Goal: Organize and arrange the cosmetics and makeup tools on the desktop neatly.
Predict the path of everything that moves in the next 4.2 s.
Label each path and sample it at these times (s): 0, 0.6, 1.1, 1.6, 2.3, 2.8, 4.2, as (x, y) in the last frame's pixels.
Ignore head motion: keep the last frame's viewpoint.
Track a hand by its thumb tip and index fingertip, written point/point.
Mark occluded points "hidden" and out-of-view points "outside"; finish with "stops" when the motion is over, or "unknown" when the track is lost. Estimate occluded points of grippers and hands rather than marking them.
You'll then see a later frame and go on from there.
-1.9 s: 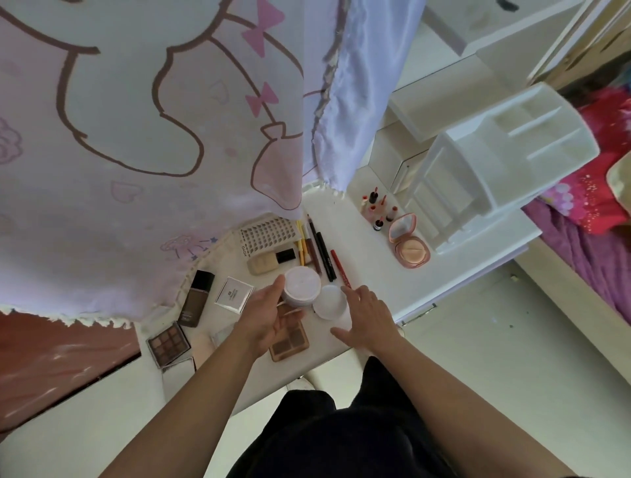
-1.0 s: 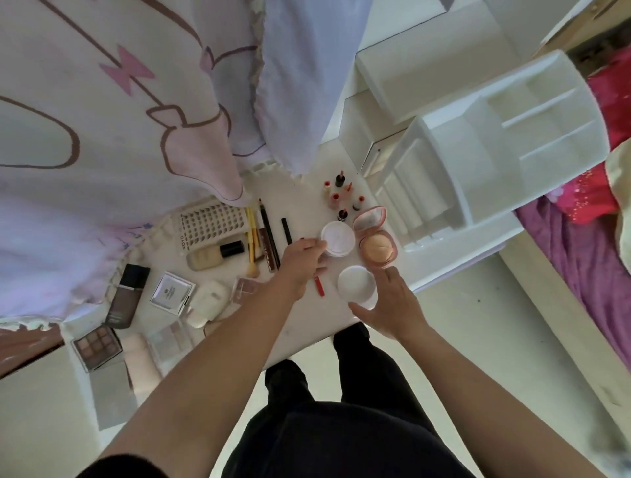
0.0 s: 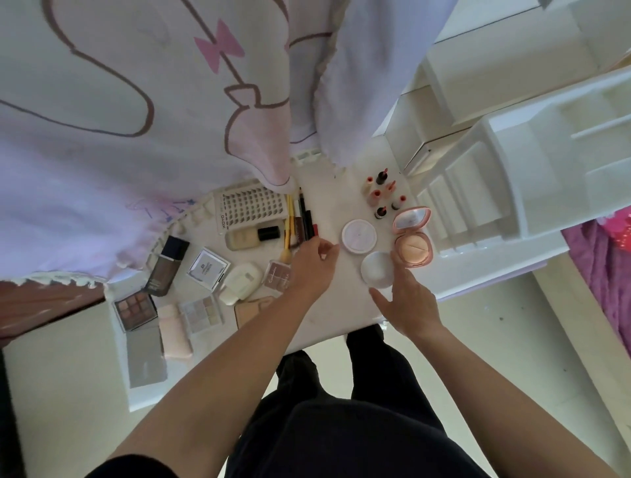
false eyelash box: (252, 206) (252, 206) (252, 206) (248, 204) (182, 227) stops
black eyeliner pen: (309, 224) (309, 224) (309, 224) (309, 224) (309, 224) (309, 224) (282, 212)
left hand: (336, 243)/(331, 249) (194, 325)/(196, 315) (248, 323)/(247, 303) (252, 318)/(244, 295) (233, 323)/(232, 301) (267, 300)/(264, 266) (229, 299)/(225, 278)
right hand: (373, 288)/(395, 250) (294, 294)/(304, 250) (304, 295)/(306, 259) (288, 223)/(285, 200) (232, 236)/(230, 223) (308, 237)/(321, 222) (282, 216)/(280, 215)

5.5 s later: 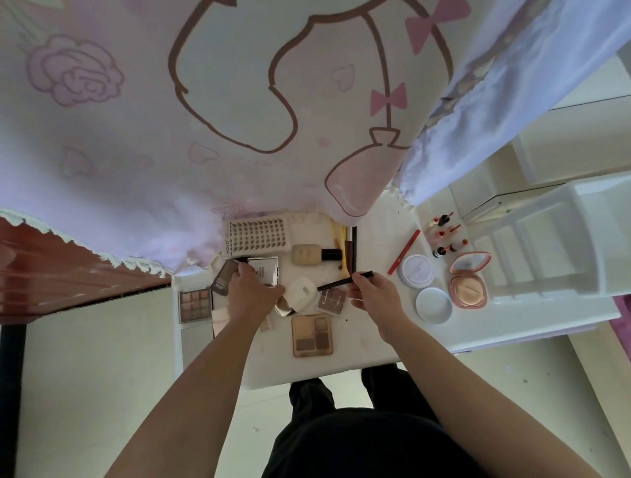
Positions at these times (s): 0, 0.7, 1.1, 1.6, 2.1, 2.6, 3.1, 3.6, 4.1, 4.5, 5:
square silver compact: (263, 270) (266, 270) (260, 270) (268, 269) (262, 290) (260, 275) hidden hidden hidden (254, 285) (254, 285)
black eyeliner pen: (345, 281) (331, 272) (335, 266) (329, 259) (330, 261) (325, 271) (332, 276) (368, 297) (421, 324) (280, 232) (352, 246)
left hand: (281, 286)/(255, 275) (262, 273)/(273, 274) (250, 270)/(279, 268) (260, 270)/(273, 269) (273, 264)/(270, 276) (274, 258)/(272, 272) (292, 235)/(296, 238) (298, 227)/(307, 224) (317, 227)/(324, 221) (227, 173)/(240, 179) (273, 203)/(287, 207)
right hand: (356, 276)/(351, 279) (346, 280)/(346, 277) (352, 278)/(345, 273) (344, 276)/(336, 269) (344, 278)/(337, 269) (345, 267)/(330, 284) (365, 243)/(353, 222) (380, 244)/(378, 300) (385, 260)/(393, 294) (402, 253)/(407, 302) (395, 253)/(380, 271)

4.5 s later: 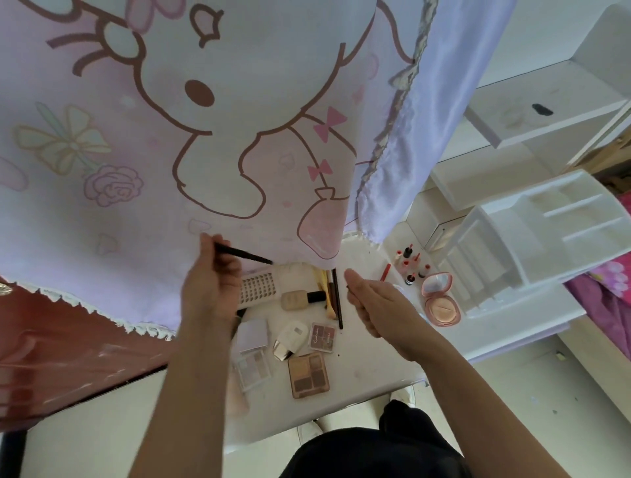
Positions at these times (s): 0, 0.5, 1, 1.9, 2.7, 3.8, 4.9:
black eyeliner pen: (243, 254) (285, 254) (317, 273) (369, 311) (371, 305) stops
left hand: (215, 233)/(224, 236) (250, 250)/(262, 251) (318, 299)/(328, 286) (373, 328)/(364, 324) (335, 312)/(330, 301) (294, 290)/(303, 294) (271, 270)/(277, 271)
right hand: (346, 269)/(360, 307) (344, 272)/(338, 289) (382, 282)/(364, 291) (387, 330)/(387, 334) (378, 296)/(376, 297) (345, 299)/(336, 299) (366, 314)/(361, 324)

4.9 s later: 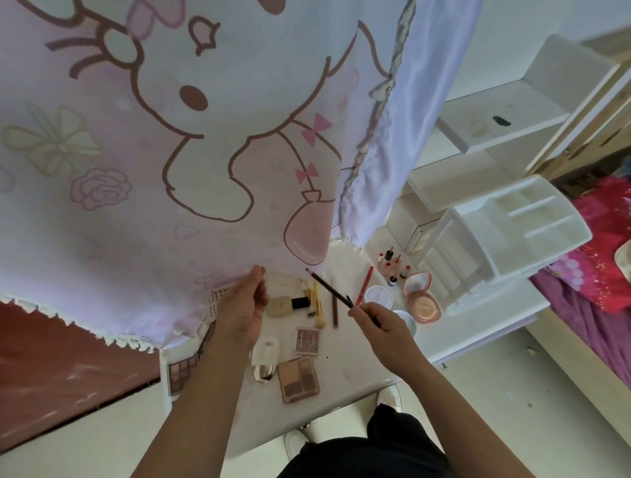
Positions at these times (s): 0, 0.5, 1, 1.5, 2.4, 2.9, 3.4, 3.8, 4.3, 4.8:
long black makeup pencil: (338, 295) (376, 301) (365, 303) (353, 300) stops
red liner pen: (365, 285) (365, 285) (365, 285) (365, 285) (347, 276) (329, 305) (336, 317) (329, 304) (375, 310) (373, 324)
short red pen cap: hidden hidden hidden hidden hidden hidden hidden hidden (303, 293) (322, 307)
left hand: (260, 271)/(266, 273) (338, 321)/(335, 321) (350, 329)/(343, 327) (344, 318)/(340, 318) (307, 300)/(313, 302) (319, 291)/(325, 295) (323, 293)/(331, 302) (310, 283)/(317, 289) (299, 294)/(298, 290) (336, 327)/(333, 325)
right hand: (354, 310)/(350, 320) (383, 332)/(381, 326) (364, 335)/(366, 329) (375, 311)/(371, 305) (355, 281)/(349, 280) (338, 306)/(329, 322) (343, 309)/(325, 331) (341, 304)/(337, 332) (384, 319)/(372, 323) (385, 331)/(380, 326)

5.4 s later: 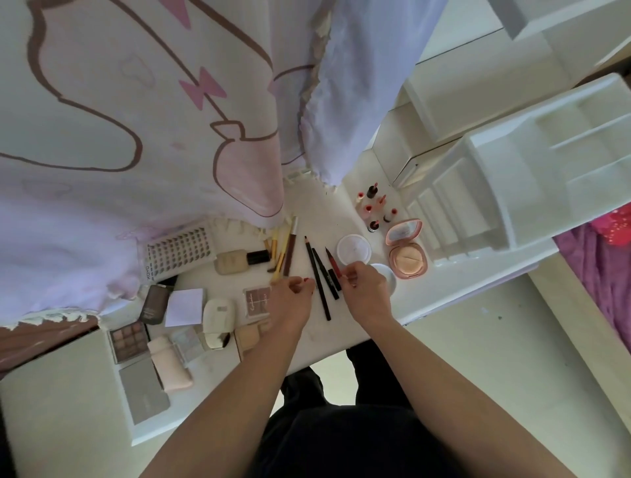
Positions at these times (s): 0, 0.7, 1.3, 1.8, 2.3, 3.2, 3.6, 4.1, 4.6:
slim brown lip gloss tube: (289, 254) (287, 260) (293, 308) (291, 323) (279, 297) (277, 292) (285, 289) (296, 286) (304, 290)
lip gloss wand with white handle: hidden hidden hidden hidden hidden (265, 272) (268, 272) (279, 263) (272, 257)
left hand: (309, 277)/(300, 277) (279, 276)/(278, 275) (247, 268)/(258, 272) (262, 270)/(277, 272) (266, 255)/(271, 271) (268, 248)/(269, 265) (267, 241)/(267, 267) (274, 247)/(283, 251) (256, 239)/(262, 237)
right hand: (344, 278)/(344, 275) (339, 267)/(333, 260) (288, 271)/(284, 286) (284, 288)/(265, 318) (280, 280)/(279, 307) (281, 277)/(280, 304) (290, 279)/(287, 302) (304, 277)/(297, 299) (311, 279)/(302, 304)

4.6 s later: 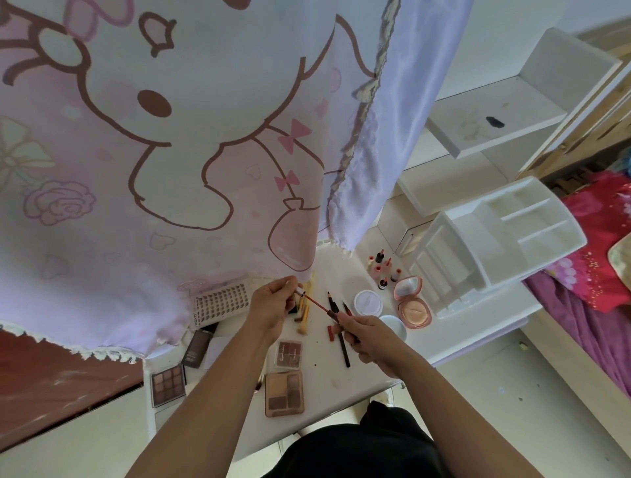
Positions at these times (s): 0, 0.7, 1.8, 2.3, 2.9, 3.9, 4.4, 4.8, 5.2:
slim brown lip gloss tube: (335, 318) (368, 315) (347, 322) (351, 325) (353, 333) stops
lip gloss wand with white handle: (308, 298) (311, 301) (322, 324) (326, 328) stops
left hand: (296, 284)/(299, 284) (306, 321)/(307, 315) (332, 335)/(324, 335) (336, 338)/(326, 339) (330, 338)/(320, 341) (238, 390)/(232, 377) (234, 414)/(226, 388) (234, 415)/(229, 389) (233, 420)/(231, 398)
right hand: (340, 312)/(332, 335) (363, 304)/(357, 309) (348, 331)/(354, 323) (354, 334)/(362, 329) (357, 330)/(366, 330) (287, 339)/(285, 327) (289, 374)/(287, 355) (287, 378)/(292, 355) (279, 358)/(284, 335)

